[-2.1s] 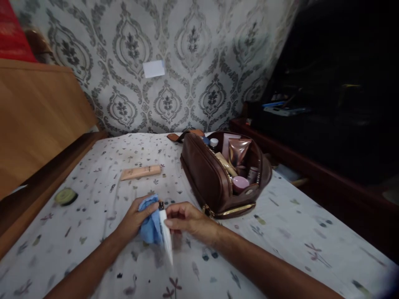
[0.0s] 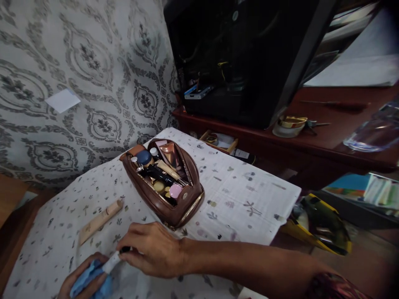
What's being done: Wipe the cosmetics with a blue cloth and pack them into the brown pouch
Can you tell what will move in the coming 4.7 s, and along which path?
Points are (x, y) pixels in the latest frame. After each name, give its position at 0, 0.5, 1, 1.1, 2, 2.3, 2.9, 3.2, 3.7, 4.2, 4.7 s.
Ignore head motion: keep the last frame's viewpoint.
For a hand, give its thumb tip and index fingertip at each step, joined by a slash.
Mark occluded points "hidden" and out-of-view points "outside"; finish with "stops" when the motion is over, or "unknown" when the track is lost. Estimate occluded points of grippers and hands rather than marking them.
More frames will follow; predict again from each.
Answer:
blue cloth: hidden hidden (99, 226) (104, 223) (134, 213) (136, 215) (136, 217) (135, 217) (119, 236) (119, 251) (126, 251)
white tube with black cap: (112, 262) (105, 250) (141, 219) (145, 215) (164, 176) (157, 175) (152, 179) stops
right hand: (117, 260)/(115, 250) (112, 280)/(113, 264) (157, 250)/(152, 241) (160, 247)/(156, 237) (175, 191)/(174, 193) (165, 186)/(167, 191) (161, 188)/(160, 192) (163, 175)/(163, 184) (164, 196)/(177, 214) (166, 189)/(168, 198) (168, 189)/(167, 194)

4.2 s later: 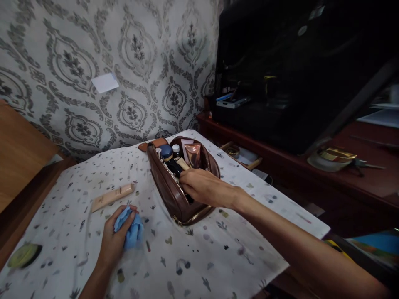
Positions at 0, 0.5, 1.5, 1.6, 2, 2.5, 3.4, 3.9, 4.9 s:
blue cloth: (129, 227) (135, 229) (119, 197) (121, 196) (92, 216) (54, 243) (125, 222) (125, 226) (115, 229)
small jar with green lid: (25, 256) (25, 256) (25, 256) (25, 256) (25, 256) (72, 238) (138, 214) (129, 213) (129, 223)
left hand: (136, 210)/(134, 210) (142, 213)/(140, 213) (117, 198)/(118, 187) (118, 198)/(119, 187) unknown
right hand: (185, 185)/(185, 194) (186, 186)/(183, 190) (127, 229)/(130, 236) (127, 229)/(129, 236) (128, 230)/(127, 235) (131, 231)/(128, 238) (130, 230)/(127, 208) (126, 242)/(122, 212) (124, 243)/(121, 213)

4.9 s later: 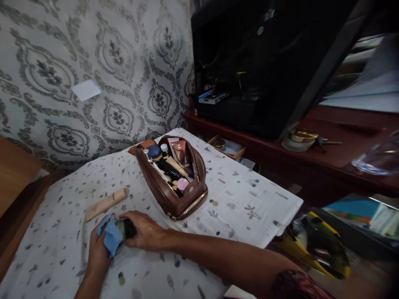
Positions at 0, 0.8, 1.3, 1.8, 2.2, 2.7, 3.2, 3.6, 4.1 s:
blue cloth: (112, 235) (121, 232) (115, 231) (113, 228) (120, 232) (122, 230) (115, 233) (117, 232) (118, 232)
small jar with green lid: (127, 228) (125, 221) (128, 226) (121, 228) (119, 229) (117, 229) (115, 230) (120, 225) (125, 226)
left hand: (115, 218)/(116, 218) (123, 219)/(122, 213) (112, 213)/(118, 223) (113, 214)/(116, 216) (110, 221)/(123, 211) (115, 223)/(126, 219) (108, 217)/(120, 225) (108, 217)/(122, 219) (113, 217)/(123, 222)
right hand: (122, 247)/(116, 219) (123, 238)/(122, 217) (121, 238)/(121, 215) (119, 241)/(122, 218) (120, 240)/(128, 220) (121, 237)/(128, 221) (118, 240)/(124, 221) (121, 234)/(128, 217) (126, 237)/(124, 219)

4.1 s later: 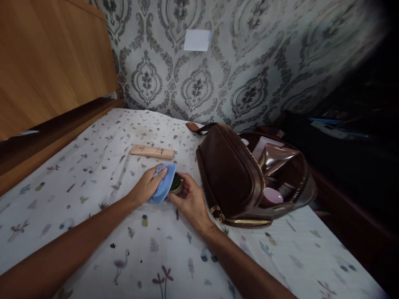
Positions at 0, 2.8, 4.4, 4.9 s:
blue cloth: (163, 183) (158, 180) (213, 177) (245, 177)
small jar with green lid: (176, 184) (173, 180) (364, 147) (303, 154)
right hand: (167, 192)/(171, 176) (167, 189)/(174, 174) (371, 163)/outside (312, 167)/(326, 151)

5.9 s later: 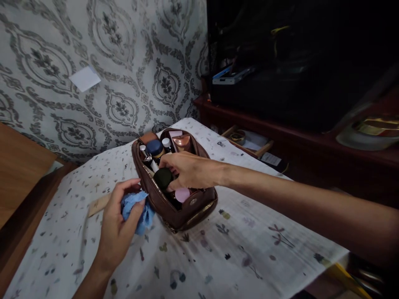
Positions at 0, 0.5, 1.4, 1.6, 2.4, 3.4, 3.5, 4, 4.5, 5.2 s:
blue cloth: (138, 211) (138, 213) (97, 210) (95, 202) (103, 224) (100, 239) (101, 239) (103, 233) (102, 233) (103, 229)
small jar with green lid: (163, 179) (163, 177) (155, 181) (152, 183) hidden hidden hidden hidden hidden hidden
peach cosmetic tube: (100, 204) (100, 204) (100, 204) (111, 198) (112, 217) (114, 233) (113, 233) (113, 236) (109, 236) (110, 237)
left hand: (140, 194)/(139, 182) (141, 196)/(139, 183) (95, 202)/(96, 195) (91, 201)/(92, 192) (96, 231)/(102, 219) (92, 234)/(97, 232) (91, 234)/(97, 228) (101, 240)/(102, 225) (89, 250)/(94, 219) (93, 238)/(99, 219)
right hand: (168, 189)/(160, 173) (165, 189)/(158, 176) (146, 193)/(150, 206) (133, 273)/(134, 275) (124, 220)/(130, 201) (122, 243)/(121, 226) (119, 243)/(121, 224) (116, 239)/(124, 224) stops

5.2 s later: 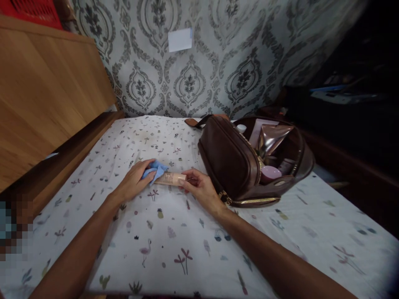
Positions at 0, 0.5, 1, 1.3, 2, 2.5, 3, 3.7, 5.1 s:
blue cloth: (155, 171) (151, 172) (178, 187) (149, 177) (146, 180) (152, 171) (154, 182) (168, 179) (151, 185)
peach cosmetic tube: (168, 179) (167, 178) (145, 174) (165, 180) (169, 178) (168, 178) (173, 177) (178, 183) (170, 179)
left hand: (154, 172)/(156, 161) (149, 176)/(151, 169) (167, 191)/(181, 177) (149, 184)/(153, 178) (147, 181)/(157, 167) (140, 176)/(155, 160) (154, 181)/(162, 170) (163, 179)/(172, 172) (159, 184)/(161, 171)
right hand: (178, 181)/(181, 177) (179, 180)/(181, 176) (178, 188)/(175, 181) (178, 187)/(176, 179) (181, 178)/(183, 173) (180, 181)/(180, 173) (180, 179)/(183, 170) (177, 187)/(175, 182) (178, 180)/(185, 184)

